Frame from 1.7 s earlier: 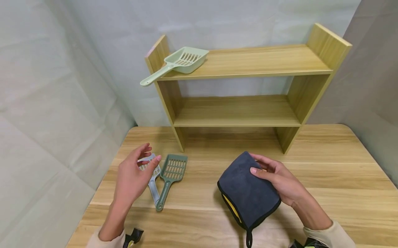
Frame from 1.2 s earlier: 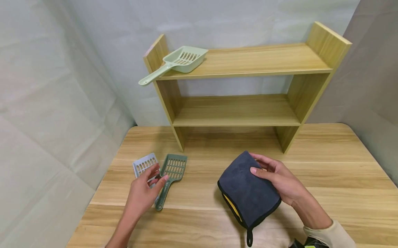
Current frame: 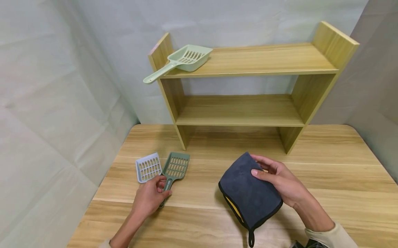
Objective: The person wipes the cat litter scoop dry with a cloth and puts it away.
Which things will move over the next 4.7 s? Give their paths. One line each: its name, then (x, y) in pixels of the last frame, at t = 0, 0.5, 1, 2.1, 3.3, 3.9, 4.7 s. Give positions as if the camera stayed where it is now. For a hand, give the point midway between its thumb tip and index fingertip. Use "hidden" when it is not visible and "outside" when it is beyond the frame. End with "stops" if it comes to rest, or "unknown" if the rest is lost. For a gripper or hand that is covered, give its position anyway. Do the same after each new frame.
dark green litter scoop: (173, 173) (178, 174) (184, 173) (211, 166) (222, 170) (220, 173) (229, 179)
dark blue and yellow cloth: (250, 192) (250, 191) (251, 193) (252, 193) (267, 186) (273, 189) (261, 191)
left hand: (162, 187) (159, 184) (166, 180) (195, 170) (205, 174) (204, 175) (216, 181)
right hand: (243, 164) (242, 164) (241, 165) (239, 165) (253, 158) (256, 161) (237, 167)

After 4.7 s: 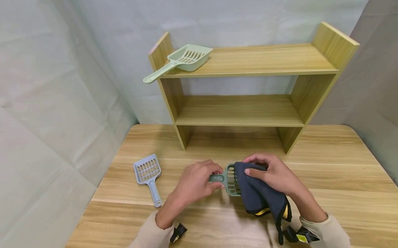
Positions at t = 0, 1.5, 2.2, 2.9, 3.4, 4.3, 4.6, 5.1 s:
dark green litter scoop: (229, 179) (226, 179) (224, 171) (224, 172) (225, 169) (225, 171) (224, 173) (224, 168)
dark blue and yellow cloth: (261, 191) (254, 192) (255, 188) (248, 187) stops
left hand: (216, 181) (218, 182) (210, 176) (216, 176) (213, 175) (215, 176) (215, 177) (210, 173)
right hand: (237, 168) (234, 166) (244, 161) (233, 162) (240, 162) (235, 164) (232, 167) (239, 164)

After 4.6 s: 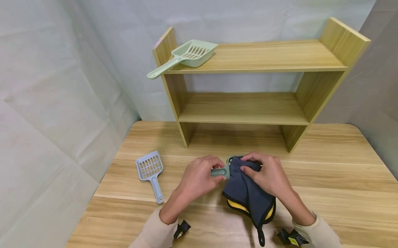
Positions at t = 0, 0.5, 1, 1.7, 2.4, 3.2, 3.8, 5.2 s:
dark green litter scoop: (227, 171) (227, 166) (226, 165) (228, 169) (220, 161) (218, 159) (221, 160) (220, 154)
dark blue and yellow cloth: (249, 189) (251, 186) (250, 187) (249, 191) (262, 178) (264, 169) (259, 170) (252, 171)
left hand: (218, 174) (213, 171) (212, 171) (215, 173) (204, 165) (201, 163) (203, 163) (202, 159)
right hand: (235, 165) (242, 162) (241, 163) (237, 167) (255, 154) (257, 147) (255, 146) (251, 147)

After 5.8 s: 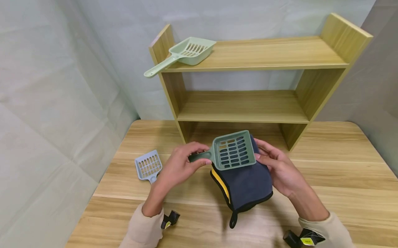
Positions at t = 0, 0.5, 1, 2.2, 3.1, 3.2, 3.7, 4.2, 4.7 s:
dark green litter scoop: (223, 152) (225, 152) (216, 151) (222, 155) (214, 151) (215, 150) (222, 153) (218, 157) (218, 160)
dark blue and yellow cloth: (244, 176) (242, 178) (253, 169) (238, 185) (249, 178) (248, 178) (240, 185) (254, 175) (260, 170)
left hand: (204, 157) (206, 158) (197, 155) (204, 159) (195, 155) (196, 155) (203, 158) (199, 159) (199, 162)
right hand: (246, 149) (245, 151) (254, 145) (239, 156) (246, 151) (244, 151) (239, 156) (249, 148) (256, 145)

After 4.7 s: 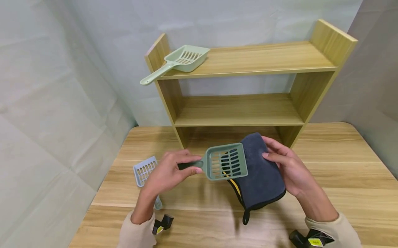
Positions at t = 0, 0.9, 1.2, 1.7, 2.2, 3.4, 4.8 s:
dark green litter scoop: (215, 163) (226, 175) (222, 173) (224, 174) (223, 174) (210, 148) (212, 147)
dark blue and yellow cloth: (257, 172) (252, 190) (257, 185) (259, 185) (258, 186) (241, 184) (237, 184)
left hand: (197, 166) (207, 177) (203, 174) (206, 176) (204, 176) (191, 154) (194, 153)
right hand: (253, 147) (239, 158) (243, 156) (243, 155) (241, 157) (240, 160) (240, 160)

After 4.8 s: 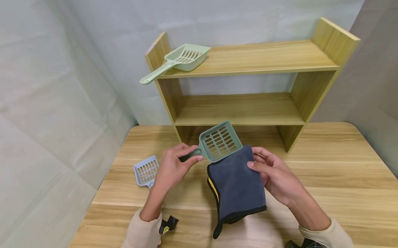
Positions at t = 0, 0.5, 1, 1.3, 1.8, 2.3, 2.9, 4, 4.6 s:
dark green litter scoop: (213, 147) (218, 147) (217, 146) (213, 146) (216, 146) (215, 146) (209, 141) (200, 140) (199, 141)
dark blue and yellow cloth: (237, 183) (226, 193) (227, 190) (236, 181) (230, 188) (231, 201) (237, 189) (241, 179) (242, 179)
left hand: (194, 152) (200, 154) (199, 153) (194, 153) (197, 153) (197, 153) (190, 151) (182, 150) (180, 151)
right hand: (240, 160) (228, 169) (230, 166) (240, 158) (231, 165) (221, 173) (230, 164) (240, 156) (243, 156)

